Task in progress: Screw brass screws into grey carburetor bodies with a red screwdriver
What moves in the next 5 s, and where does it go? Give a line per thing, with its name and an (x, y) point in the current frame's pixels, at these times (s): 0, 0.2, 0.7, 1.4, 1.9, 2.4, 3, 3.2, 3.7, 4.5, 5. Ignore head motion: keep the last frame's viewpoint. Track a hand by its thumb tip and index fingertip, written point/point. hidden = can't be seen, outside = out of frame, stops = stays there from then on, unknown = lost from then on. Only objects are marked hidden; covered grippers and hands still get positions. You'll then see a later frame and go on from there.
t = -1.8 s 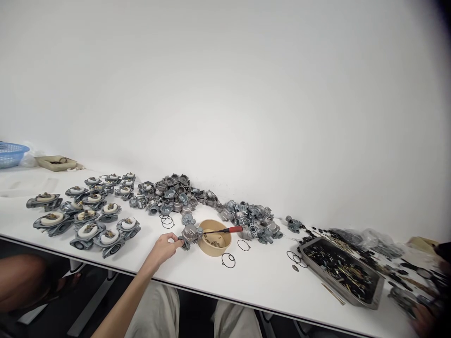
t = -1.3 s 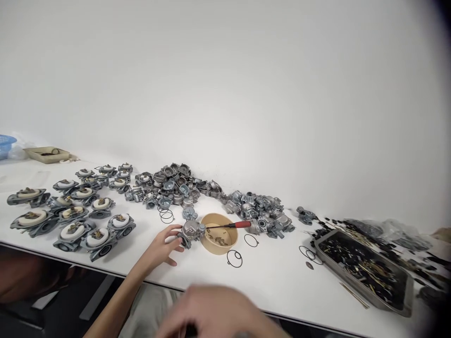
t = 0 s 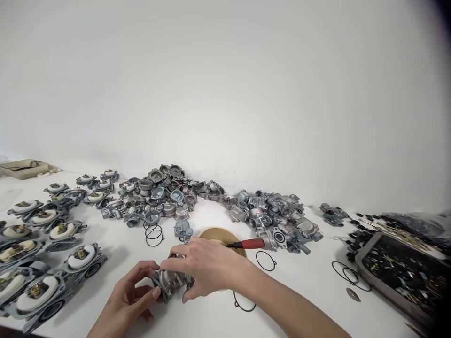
left hand: (162, 279)/(159, 268) (160, 285)/(157, 267) (161, 284)/(158, 267) (160, 283)/(163, 278) (162, 287)/(156, 290) (161, 288)/(156, 292) (165, 289)/(158, 292) (166, 289)/(158, 292) (169, 300)/(162, 293) (150, 288)/(145, 280) (164, 291)/(164, 294)
right hand: (179, 304)/(164, 268) (176, 316)/(158, 275) (173, 312)/(166, 275) (179, 312)/(170, 274) (179, 313)/(171, 278) (184, 306)/(165, 277) (182, 309)/(167, 277) (183, 307)/(167, 276) (182, 309)/(172, 276) (190, 284)/(165, 264) (188, 277)/(164, 260)

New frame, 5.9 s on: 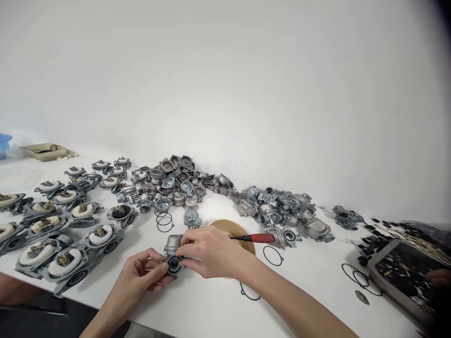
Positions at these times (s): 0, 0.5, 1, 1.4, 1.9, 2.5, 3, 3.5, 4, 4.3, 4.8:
grey metal carburetor body with bowl cover: (175, 252) (175, 251) (174, 250) (173, 248) (172, 250) (174, 252) (174, 253) (178, 260) stops
left hand: (169, 262)/(163, 266) (173, 266)/(163, 267) (171, 263)/(162, 266) (172, 263)/(160, 266) (173, 266)/(159, 269) (175, 269)/(163, 273) (174, 269)/(161, 275) (175, 272)/(162, 277) (172, 265)/(161, 277) stops
right hand: (180, 260)/(180, 259) (183, 255)/(185, 262) (183, 255)/(180, 261) (181, 256)/(173, 259) (176, 254)/(174, 258) (179, 260)/(178, 263) (178, 262)/(175, 264) (181, 268)/(167, 248) (178, 267)/(165, 246) (177, 267)/(164, 246) (174, 268)/(162, 248)

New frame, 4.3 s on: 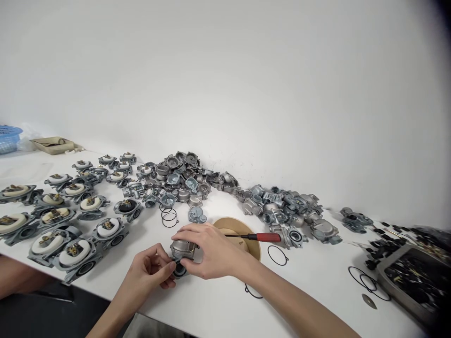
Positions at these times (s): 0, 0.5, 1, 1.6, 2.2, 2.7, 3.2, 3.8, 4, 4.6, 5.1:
grey metal carburetor body with bowl cover: (182, 254) (181, 254) (177, 250) (177, 251) (176, 252) (176, 251) (183, 250) (193, 258) (193, 255) (196, 256) (195, 258)
left hand: (178, 259)/(167, 271) (180, 261)/(164, 271) (173, 252)/(161, 266) (175, 252)/(161, 268) (180, 257)/(162, 271) (176, 252)/(166, 268) (178, 258)/(168, 270) (181, 261)/(179, 267) (179, 259)/(177, 268) (184, 264)/(185, 258) (184, 261)/(186, 257)
right hand: (183, 262)/(170, 241) (180, 263)/(168, 243) (184, 261)/(169, 232) (184, 257)/(166, 238) (183, 260)/(166, 243) (176, 255)/(167, 240) (182, 256)/(175, 227) (204, 271)/(194, 248) (211, 261)/(201, 245) (210, 261)/(206, 256) (207, 271)/(205, 261)

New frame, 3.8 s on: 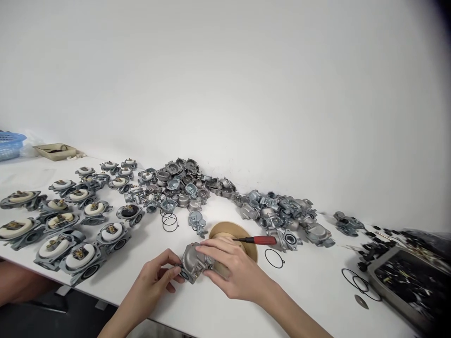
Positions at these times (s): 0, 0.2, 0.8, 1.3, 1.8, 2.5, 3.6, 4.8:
left hand: (183, 263)/(180, 270) (181, 261)/(179, 271) (185, 267)/(186, 262) (185, 263)/(187, 260) (184, 262)/(183, 261) (182, 265)/(180, 263) (182, 259)/(178, 264) (183, 260)/(179, 268)
right hand: (205, 273)/(195, 250) (211, 263)/(202, 248) (211, 262)/(206, 258) (208, 271)/(206, 263) stops

